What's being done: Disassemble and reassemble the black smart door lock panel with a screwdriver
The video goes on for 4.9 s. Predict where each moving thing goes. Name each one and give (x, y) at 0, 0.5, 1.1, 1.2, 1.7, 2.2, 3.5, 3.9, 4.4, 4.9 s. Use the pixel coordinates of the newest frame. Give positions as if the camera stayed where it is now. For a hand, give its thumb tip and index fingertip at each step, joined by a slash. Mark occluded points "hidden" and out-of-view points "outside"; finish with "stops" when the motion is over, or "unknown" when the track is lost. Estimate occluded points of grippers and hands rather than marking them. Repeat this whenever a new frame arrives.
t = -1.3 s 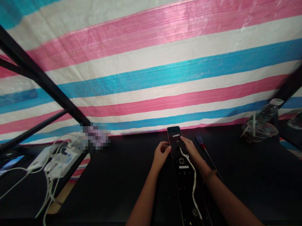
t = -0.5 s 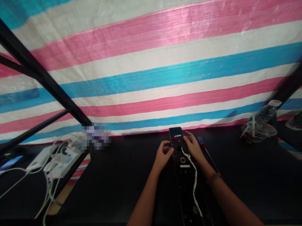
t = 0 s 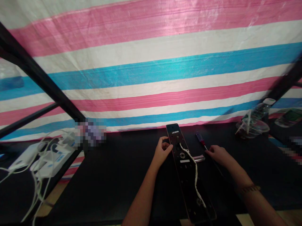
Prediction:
screwdriver with purple and red handle: (202, 143) (211, 115) (181, 131) (181, 131) (173, 133) (174, 131) (172, 129) stops
right hand: (205, 152)/(209, 155) (204, 127)/(203, 133) (178, 140)/(175, 142) (178, 140)/(174, 142) (171, 141)/(171, 145) (171, 142)/(169, 143) (169, 139)/(167, 137) (172, 138)/(170, 140) (170, 138)/(171, 138) (169, 138)/(170, 137)

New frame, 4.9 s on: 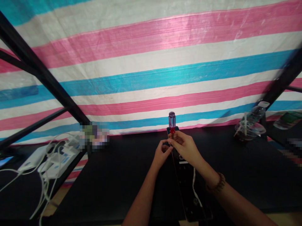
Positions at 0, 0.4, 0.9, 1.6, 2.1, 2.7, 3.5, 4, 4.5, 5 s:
screwdriver with purple and red handle: (172, 130) (173, 130) (173, 130) (176, 129) (175, 131) (177, 132) (203, 132) (207, 134) stops
left hand: (173, 148)/(169, 143) (173, 147)/(169, 142) (173, 147)/(169, 142) (172, 147)/(168, 142) (169, 146)/(168, 140) (172, 154)/(174, 153) (174, 156)/(173, 156) (174, 155)/(173, 154) (174, 154)/(173, 151) (174, 155)/(173, 155)
right hand: (169, 140)/(169, 139) (170, 139)/(168, 139) (171, 139)/(169, 139) (171, 138)/(171, 137) (171, 139)/(171, 138) (175, 139)/(171, 138) (196, 139)/(193, 138) (200, 141)/(197, 139) stops

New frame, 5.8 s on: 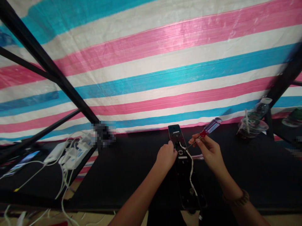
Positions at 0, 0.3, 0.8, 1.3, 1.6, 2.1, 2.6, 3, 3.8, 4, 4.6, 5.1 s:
screwdriver with purple and red handle: (204, 133) (204, 134) (203, 134) (203, 133) (203, 134) (202, 133) (203, 134) (214, 129) (192, 108) (191, 107) (182, 109) (180, 108)
left hand: (174, 150)/(173, 148) (173, 149)/(174, 152) (173, 151)/(172, 152) (173, 150)/(172, 152) (173, 151)/(173, 151) (176, 151)/(174, 150) (167, 152)/(167, 153) (147, 160)/(148, 161) (177, 159)/(171, 150) (178, 162)/(172, 152) (179, 163)/(173, 152) (180, 165)/(173, 153)
right hand: (196, 140)/(193, 138) (196, 140)/(194, 138) (195, 140)/(193, 138) (195, 140)/(193, 138) (195, 140)/(193, 138) (195, 139)/(193, 138) (195, 140)/(193, 138) (204, 134)/(201, 133) (190, 109)/(188, 113) (187, 109)/(185, 113) (180, 113)/(178, 115) (178, 114)/(175, 114)

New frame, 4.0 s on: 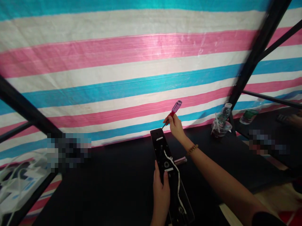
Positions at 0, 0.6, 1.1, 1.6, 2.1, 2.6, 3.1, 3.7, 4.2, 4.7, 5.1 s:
screwdriver with purple and red handle: (172, 114) (165, 116) (161, 116) (165, 114) (165, 115) (164, 115) (165, 115) (166, 115) (164, 115) (166, 116) (200, 124)
left hand: (164, 171)/(157, 162) (164, 173)/(157, 162) (165, 175)/(158, 162) (165, 174)/(158, 162) (156, 134)/(154, 127) (163, 130)/(164, 128) (163, 130)/(164, 129) (163, 130)/(163, 130) stops
right hand: (169, 116)/(167, 119) (162, 120)/(161, 123) (160, 121)/(158, 122) (162, 119)/(161, 118) (163, 119)/(161, 120) (162, 119)/(162, 120) (163, 119)/(160, 121) (162, 119)/(162, 118) (161, 120)/(161, 118) (164, 120)/(162, 119) (190, 127)/(189, 126)

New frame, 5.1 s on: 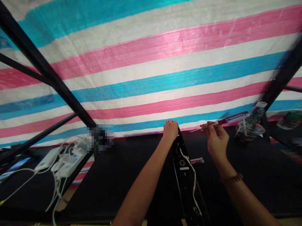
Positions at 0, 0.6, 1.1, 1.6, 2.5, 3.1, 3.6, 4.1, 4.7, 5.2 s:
screwdriver with purple and red handle: (222, 122) (227, 145) (228, 145) (229, 146) (207, 144) stops
black lock back cover plate: (186, 176) (186, 176) (186, 176) (186, 176) (186, 176) (187, 176) (204, 167) (271, 178) (238, 171) (238, 171)
small metal plate with round hole: hidden hidden hidden hidden hidden hidden (184, 165) (186, 165) (162, 172) hidden
white lock cable: (195, 175) (195, 175) (195, 175) (195, 175) (195, 175) (195, 175) (195, 175) (195, 175) (195, 175) (202, 176)
left hand: (177, 126)/(177, 126) (176, 127)/(176, 127) (174, 126)/(175, 126) (175, 125)/(175, 126) (147, 160)/(147, 160) (147, 160)/(147, 158) (139, 162)/(139, 160) (181, 168)/(183, 159) (159, 170)/(159, 167) (172, 144)/(173, 141)
right hand: (209, 125)/(208, 124) (217, 145)/(216, 144) (217, 146)/(216, 145) (218, 146)/(217, 146) (210, 149)/(209, 151) (176, 145)/(173, 144) (201, 164)/(196, 160) (263, 154)/(255, 150) (213, 141)/(211, 136) (196, 161)/(190, 155)

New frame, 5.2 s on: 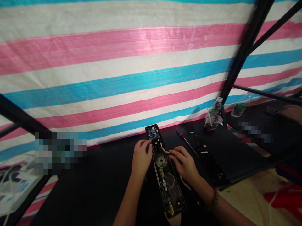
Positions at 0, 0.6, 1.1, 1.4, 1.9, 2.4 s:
left hand: (150, 145)/(152, 142) (149, 141)/(152, 141) (148, 158)/(145, 154) (150, 159)/(147, 155) (150, 149)/(149, 144) (158, 159)/(150, 150)
right hand: (173, 157)/(168, 152) (158, 155)/(155, 153) (148, 149)/(146, 150) (149, 149)/(143, 149) (155, 150)/(152, 154) (161, 144)/(158, 137)

